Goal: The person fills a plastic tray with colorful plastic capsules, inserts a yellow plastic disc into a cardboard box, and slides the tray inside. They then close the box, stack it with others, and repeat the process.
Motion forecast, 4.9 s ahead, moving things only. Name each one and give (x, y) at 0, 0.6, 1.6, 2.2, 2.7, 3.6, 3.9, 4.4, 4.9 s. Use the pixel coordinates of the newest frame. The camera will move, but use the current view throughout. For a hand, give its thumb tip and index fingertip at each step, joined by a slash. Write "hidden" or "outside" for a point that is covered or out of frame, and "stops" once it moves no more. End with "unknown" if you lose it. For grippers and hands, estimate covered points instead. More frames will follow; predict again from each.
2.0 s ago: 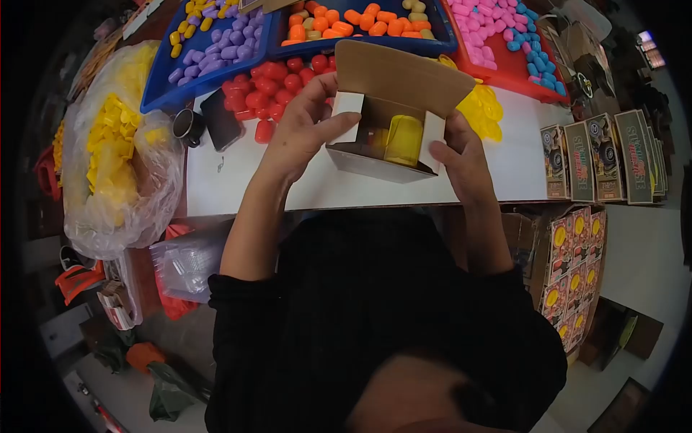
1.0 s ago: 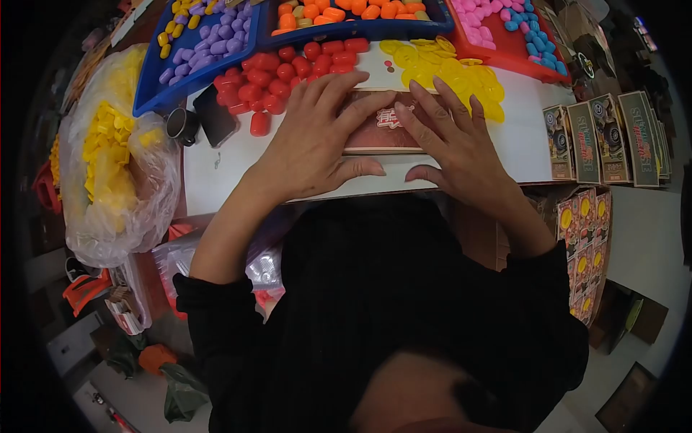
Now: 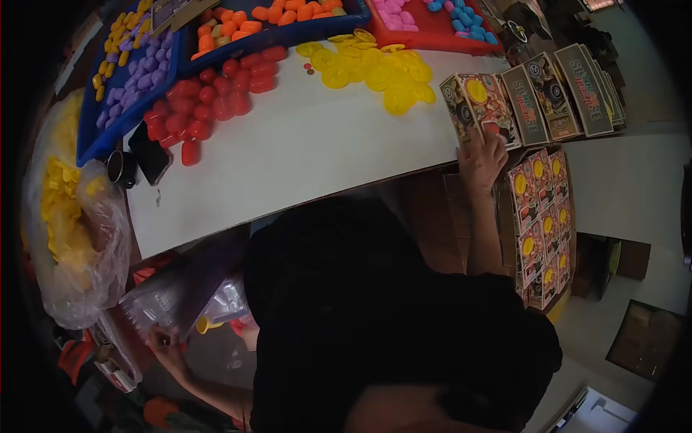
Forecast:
clear plastic tray: (162, 303) (147, 322) (289, 157) (279, 157) (266, 152) (271, 146) (271, 149) (266, 145) (264, 142)
yellow plastic cylinder: hidden hidden hidden (212, 162) (238, 179) (250, 166) (249, 165) (238, 166) (235, 173)
left hand: (176, 329)/(166, 328) (141, 343)/(143, 352) (87, 198)/(81, 192) (201, 164)/(207, 139) (241, 170)/(232, 165) (237, 175)/(236, 168) (235, 175)/(235, 170) (234, 173)/(231, 164) (239, 173)/(236, 163)
right hand: (470, 148)/(477, 125) (403, 110)/(408, 94) (307, 187)/(297, 184) (282, 198)/(286, 182) (239, 117)/(241, 101) outside (428, 2)/outside (437, 10)/(425, 1) outside

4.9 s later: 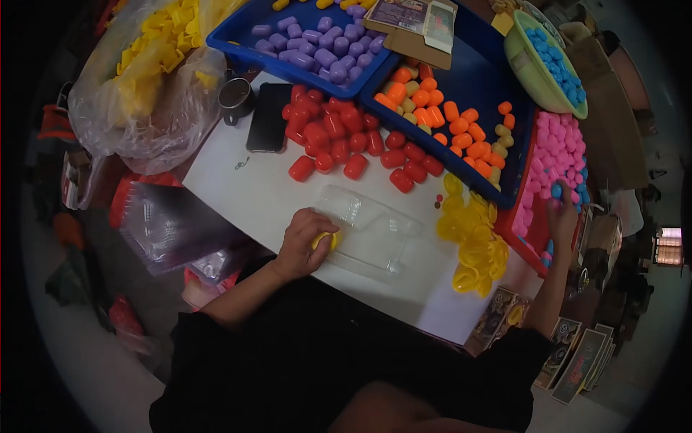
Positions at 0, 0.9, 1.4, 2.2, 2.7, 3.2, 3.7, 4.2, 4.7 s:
clear plastic tray: (364, 232) (366, 224) (372, 223) (372, 223) (372, 223) (372, 223) (372, 223) (375, 227) (343, 212)
yellow plastic cylinder: (328, 239) (331, 238) (344, 223) (344, 223) (344, 223) (344, 223) (344, 223) (344, 223) (304, 206)
blue plastic capsule: (557, 192) (351, 243) (325, 227) stops
pink plastic capsule: hidden (368, 251) (342, 237) stops
purple plastic capsule: hidden hidden hidden (306, 0) (302, 29) (353, 150) (343, 217) stops
yellow plastic capsule: hidden hidden hidden outside (287, 46) (312, 153) (383, 201) (394, 214) (363, 206)
tan plastic capsule: hidden hidden hidden hidden hidden (435, 124) (389, 233) (359, 226) (359, 226)
orange plastic capsule: hidden hidden hidden (481, 130) (465, 159) (441, 198) (406, 249) (405, 245) (376, 235)
left hand: (329, 239)/(334, 231) (334, 234)/(336, 222) outside (309, 4)/outside (290, 23)/(304, 24) (348, 154)/(357, 130) (412, 196)/(409, 185) (393, 220)/(401, 202) (316, 204)/(308, 199)
right hand: (548, 200)/(555, 178) (368, 272)/(361, 235) (393, 283)/(391, 231) (476, 134)/(482, 119) (410, 102)/(411, 88) (432, 125)/(449, 121) (391, 261)/(401, 231) (381, 271)/(407, 244) (401, 249)/(429, 208)

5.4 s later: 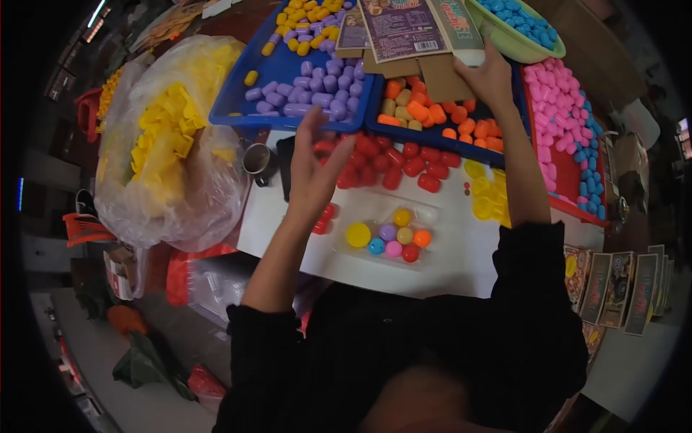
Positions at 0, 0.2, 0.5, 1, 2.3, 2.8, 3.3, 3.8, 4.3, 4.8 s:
printed cardboard toy box: (419, 30) (494, 107) (531, 238) (515, 273) (485, 301) (483, 282) (469, 270) (446, 256) (445, 257) (441, 252)
clear plastic tray: (389, 229) (389, 229) (389, 229) (389, 229) (389, 229) (389, 229) (393, 247) (368, 241) (373, 240) hidden
yellow plastic cylinder: (358, 235) (358, 235) (358, 235) (358, 235) (358, 235) (359, 238) (361, 240) (362, 243) (369, 244) hidden
blue plastic capsule: (376, 246) (376, 246) (376, 246) (376, 246) (376, 246) (376, 246) (377, 252) (377, 255) (385, 256) hidden
orange plastic capsule: (422, 238) (422, 238) (422, 238) (422, 238) (422, 238) (422, 238) (423, 254) hidden hidden hidden
left hand: (351, 144)/(321, 114) (468, 168)/(457, 101) (462, 265)/(488, 222) (492, 307)/(513, 253) (455, 297)/(471, 300) (373, 264)/(422, 206) (364, 260)/(413, 211) (354, 238)/(353, 210) (362, 245)/(368, 239) (402, 218)/(421, 241)
right hand: (454, 60)/(483, 38) (525, 179)/(546, 157) (572, 243)/(594, 222) (515, 306)/(541, 304) (530, 325)/(543, 311) (454, 292)/(450, 288) (440, 282)/(432, 275) (404, 272)/(395, 269) (404, 274)/(396, 274) (423, 288)/(434, 256)

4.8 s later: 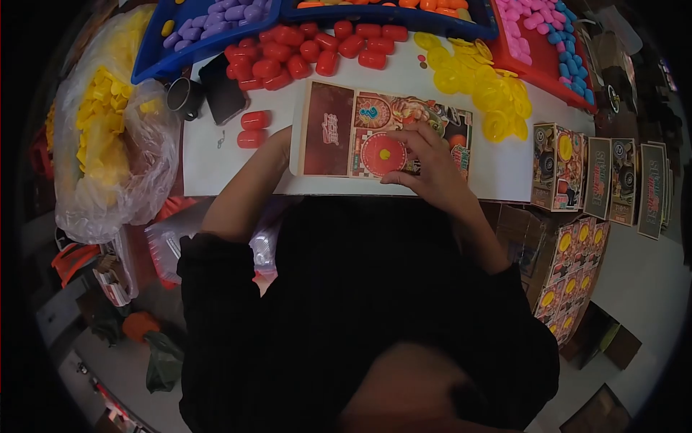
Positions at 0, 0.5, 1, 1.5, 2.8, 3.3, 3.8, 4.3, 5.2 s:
printed cardboard toy box: (405, 135) (410, 138) (417, 124) (422, 125) (419, 126) (422, 140) (441, 116) (423, 136) (423, 134)
yellow plastic disc: hidden (446, 78) (429, 118) (404, 139) (402, 142) (412, 159) hidden hidden hidden
left hand: (344, 100)/(375, 124) (358, 188)/(375, 155) (384, 165)/(393, 135) (384, 167)/(392, 109) (367, 108)/(351, 73) (339, 88)/(335, 66) (379, 83)/(385, 51) (390, 174)/(418, 118) (382, 171)/(400, 155)
right hand: (388, 178)/(392, 134) (441, 85)/(450, 73) (432, 130)/(436, 110) (406, 158)/(411, 135) (426, 141)/(429, 118) (393, 194)/(408, 141) (520, 112)/(501, 82) (447, 175)/(451, 123) (453, 203)/(474, 102)

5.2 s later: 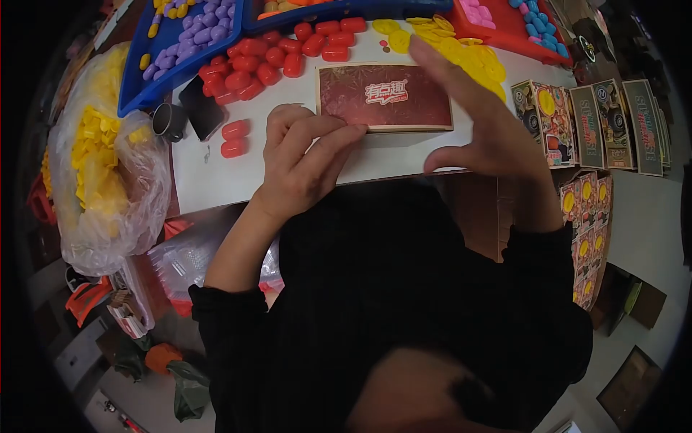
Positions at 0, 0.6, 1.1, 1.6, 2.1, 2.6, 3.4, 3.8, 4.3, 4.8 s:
printed cardboard toy box: (385, 105) (385, 101) (377, 101) (578, 112) (569, 120) stops
clear plastic tray: hidden hidden hidden (196, 265) (190, 266) (107, 296) (347, 112) (342, 138) (341, 131) (337, 124)
yellow plastic cylinder: hidden hidden hidden hidden hidden hidden hidden (91, 142) (314, 146) (304, 152)
left hand: (349, 146)/(358, 123) (350, 136)/(358, 114) (360, 139)/(359, 121) (204, 279)/(192, 277) (204, 291)/(199, 294) (114, 344)/(123, 334) (130, 138)/(130, 141) (84, 143)/(78, 141) (309, 168)/(319, 149) (311, 144)/(304, 142)
right hand: (425, 163)/(415, 54) (447, 140)/(471, 83) (382, 134)/(373, 83) (585, 148)/(611, 141) (581, 169)/(601, 172) (413, 160)/(448, 135) (383, 166)/(378, 156) (367, 174)/(360, 163) (344, 172)/(349, 161) outside

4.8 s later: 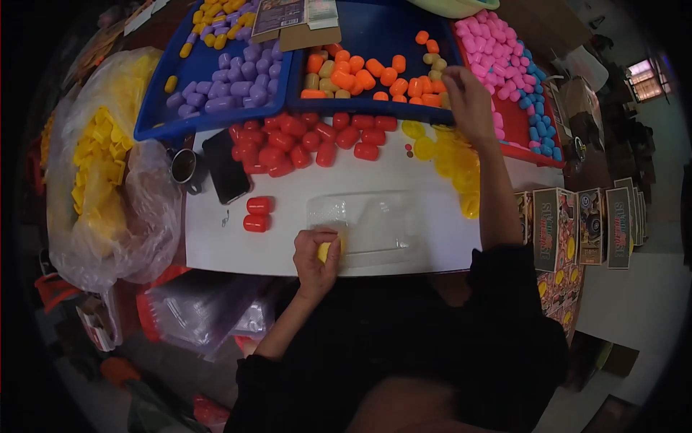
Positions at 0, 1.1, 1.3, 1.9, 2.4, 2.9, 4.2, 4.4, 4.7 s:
clear plastic tray: (362, 228) (366, 221) (364, 224) (363, 219) (363, 219) (362, 219) (361, 212) (360, 211) (361, 186)
yellow plastic cylinder: (330, 248) (330, 243) (330, 239) (328, 244) (327, 243) (329, 241) (339, 229) stops
red plastic capsule: hidden (363, 149) hidden hidden hidden hidden (391, 229) (395, 230) (395, 202)
left hand: (337, 241)/(331, 239) (338, 232)/(329, 229) (335, 232)/(329, 230) (333, 231)/(327, 229) (332, 231)/(326, 229) (334, 230)/(328, 230) (334, 220)/(313, 195) (184, 102)/(189, 67) (169, 111)/(178, 74)
right hand: (448, 79)/(447, 73) (369, 159)/(361, 145) (380, 170)/(368, 155) (532, 119)/(545, 120) (490, 89)/(495, 92) (503, 81)/(504, 81) (382, 256)/(359, 222) (388, 258)/(364, 219) (442, 170)/(427, 128)

